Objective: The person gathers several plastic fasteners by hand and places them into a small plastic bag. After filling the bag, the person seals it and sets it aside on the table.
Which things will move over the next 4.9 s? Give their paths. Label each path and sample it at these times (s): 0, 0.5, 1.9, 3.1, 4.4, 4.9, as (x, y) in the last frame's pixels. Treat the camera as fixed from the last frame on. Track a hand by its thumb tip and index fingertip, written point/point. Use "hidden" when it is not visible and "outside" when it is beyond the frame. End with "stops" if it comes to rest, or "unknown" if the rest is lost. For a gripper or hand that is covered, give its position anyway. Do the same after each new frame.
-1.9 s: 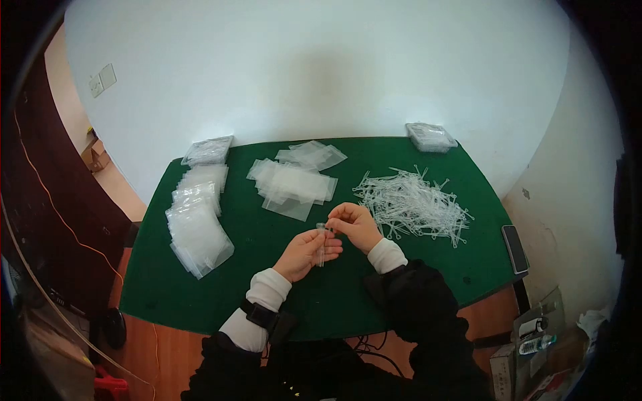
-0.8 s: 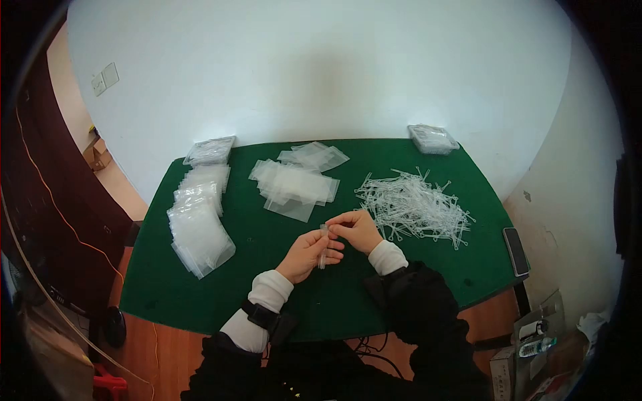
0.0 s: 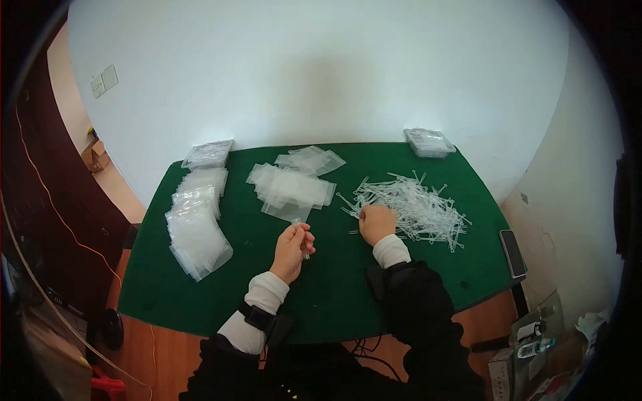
bunch of clear plastic fasteners: (302, 241) (303, 241) (317, 249) stops
left hand: (301, 227)/(308, 229) (302, 228)/(309, 229) (322, 240)/(332, 241) (327, 243)/(337, 243) (323, 238)/(334, 237) unknown
right hand: (364, 219)/(364, 217) (356, 216)/(355, 216) (328, 236)/(329, 228) stops

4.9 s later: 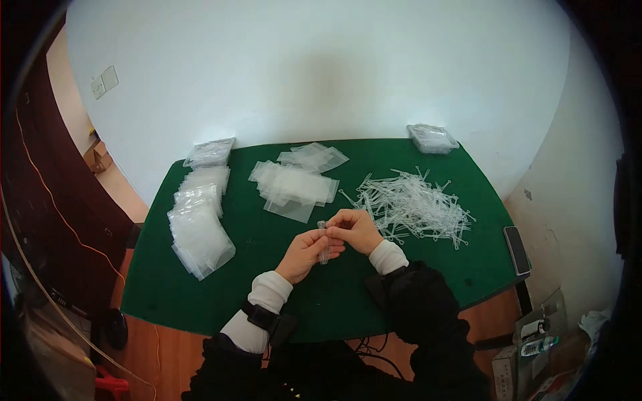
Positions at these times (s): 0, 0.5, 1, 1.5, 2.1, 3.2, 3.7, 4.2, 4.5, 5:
bunch of clear plastic fasteners: (323, 243) (323, 243) (323, 244) (326, 243) (313, 238) (326, 246) (325, 247) (324, 248) (320, 243) (300, 237)
right hand: (328, 231)/(329, 227) (329, 230)/(330, 228) (328, 232)/(330, 229) (328, 238)/(325, 231) (355, 223)/(358, 222) (333, 223)/(330, 218) (330, 227)/(326, 221) (330, 228)/(325, 224) (340, 219)/(339, 217) (365, 217)/(367, 214)

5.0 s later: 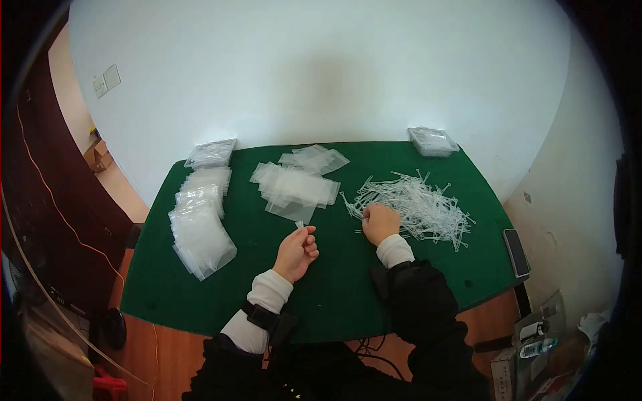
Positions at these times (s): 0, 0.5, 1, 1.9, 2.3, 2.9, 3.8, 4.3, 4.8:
left hand: (305, 229)/(312, 230) (307, 228)/(315, 231) (305, 226)/(313, 229) (304, 223)/(316, 224) (309, 224)/(319, 225) (311, 226)/(323, 229) (302, 223)/(311, 225) (317, 232)/(326, 235) (303, 224)/(311, 224)
right hand: (366, 219)/(368, 216) (357, 213)/(358, 211) (349, 208)/(348, 208) (323, 238)/(323, 242) (322, 242)/(324, 249) (321, 246)/(323, 252) (368, 218)/(371, 220) (360, 216)/(362, 216) (340, 232)/(336, 231)

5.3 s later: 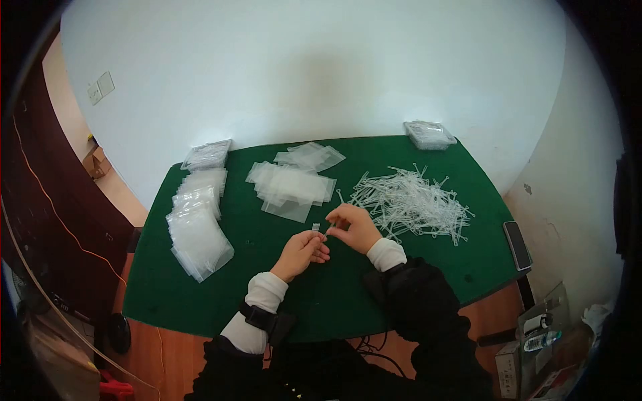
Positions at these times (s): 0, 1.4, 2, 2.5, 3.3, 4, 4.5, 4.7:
bunch of clear plastic fasteners: (315, 242) (319, 244) (319, 240) (320, 240) (321, 241) (275, 218) (247, 219) (263, 216)
small clear zip bag: (287, 206) (287, 206) (287, 206) (287, 206) (287, 206) (287, 206) (297, 213) (323, 230)
left hand: (318, 237)/(326, 241) (321, 236)/(331, 242) (321, 236)/(329, 237) (325, 240)/(333, 237) (326, 245)/(329, 241) (274, 215)/(284, 213) (248, 214)/(255, 208) (265, 213)/(272, 208)
right hand: (333, 232)/(330, 224) (331, 229)/(325, 212) (327, 229)/(322, 215) (326, 235)/(318, 219) (323, 243)/(317, 220) (310, 202)/(315, 189) (314, 203)/(315, 201) (346, 219)/(346, 218)

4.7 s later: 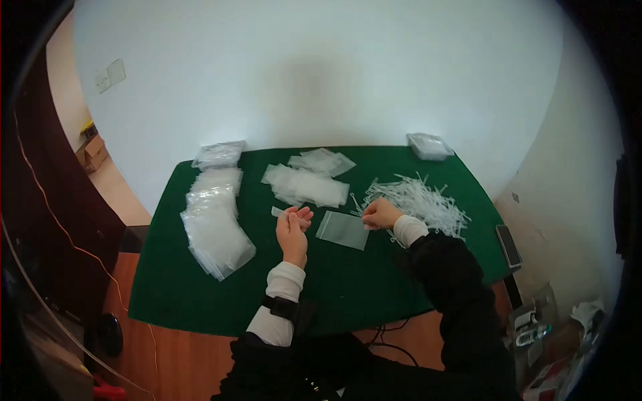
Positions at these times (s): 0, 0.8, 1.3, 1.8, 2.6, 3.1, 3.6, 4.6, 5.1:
bunch of clear plastic fasteners: (290, 216) (300, 218) (297, 222) (304, 223) (332, 234) (345, 248) (349, 242) (340, 227) (333, 235)
small clear zip bag: (343, 230) (346, 230) (337, 221) (335, 228) (342, 243) (352, 251) (353, 249) (341, 233) (332, 230)
left hand: (293, 212)/(298, 208) (303, 214)/(309, 212) (300, 217)/(305, 213) (305, 217)/(312, 214) (332, 230)/(338, 227) (347, 244)/(353, 240) (337, 238)/(333, 227) (321, 221)/(315, 218) (332, 235)/(328, 228)
right hand: (363, 220)/(363, 219) (329, 242)/(337, 209) (329, 236)/(338, 202) (328, 240)/(331, 210) (334, 228)/(337, 201) (340, 225)/(336, 228) (344, 223)/(341, 222) (355, 203)/(346, 208) (339, 227)/(338, 226)

